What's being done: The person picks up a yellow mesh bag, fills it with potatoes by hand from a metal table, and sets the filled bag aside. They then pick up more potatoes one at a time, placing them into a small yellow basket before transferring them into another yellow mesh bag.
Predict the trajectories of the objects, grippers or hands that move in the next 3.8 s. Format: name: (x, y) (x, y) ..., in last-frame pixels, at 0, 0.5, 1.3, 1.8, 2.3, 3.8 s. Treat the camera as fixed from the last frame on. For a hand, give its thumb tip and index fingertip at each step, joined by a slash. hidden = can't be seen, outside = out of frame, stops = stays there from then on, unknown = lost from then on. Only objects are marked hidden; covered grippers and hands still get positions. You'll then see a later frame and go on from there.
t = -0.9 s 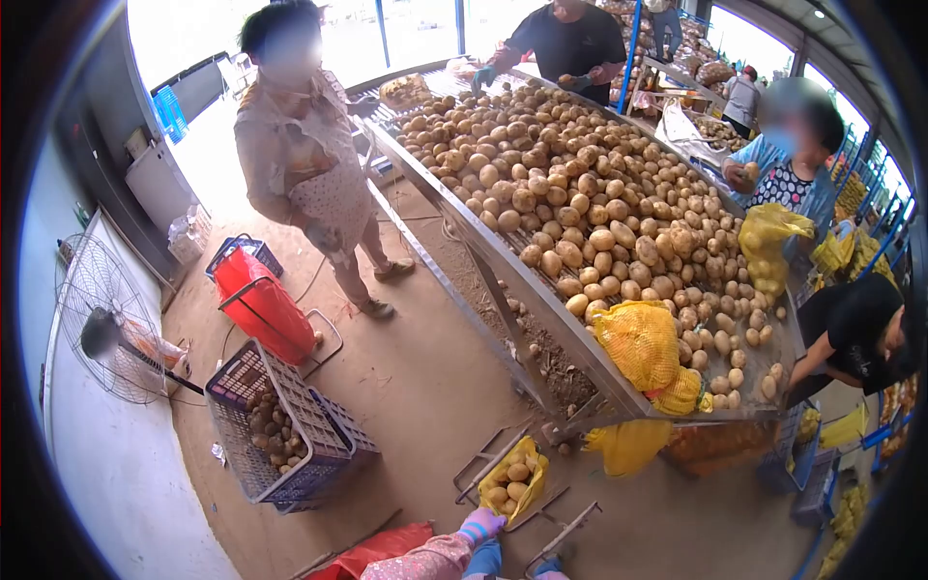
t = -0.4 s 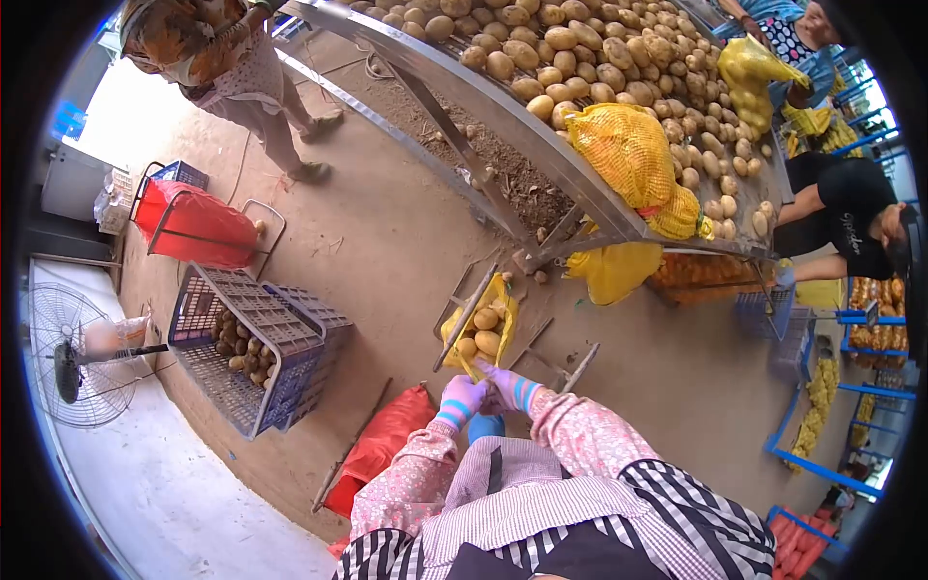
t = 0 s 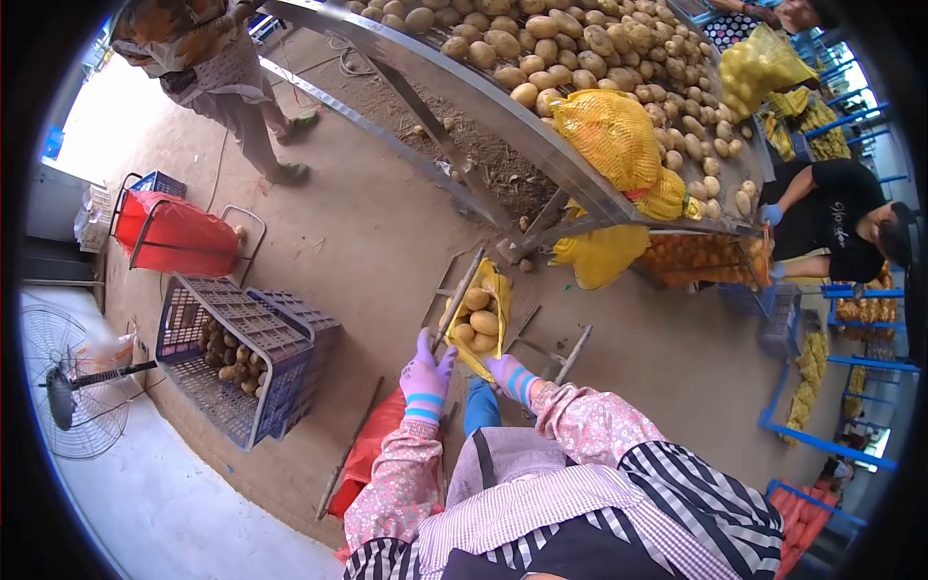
yellow mesh bag of potatoes: (478, 319) (508, 347) (498, 430) (604, 472) (720, 436) (829, 355)
left hand: (445, 344)/(435, 345) (441, 342)/(433, 349) (424, 434)/(431, 425) (553, 496)/(554, 492) (712, 433)/(714, 432) (838, 339)/(838, 341)
right hand: (482, 356)/(482, 372) (526, 379)/(525, 392) (522, 471)/(526, 468) (631, 471)/(620, 469) (726, 441)/(717, 439) (823, 374)/(818, 374)

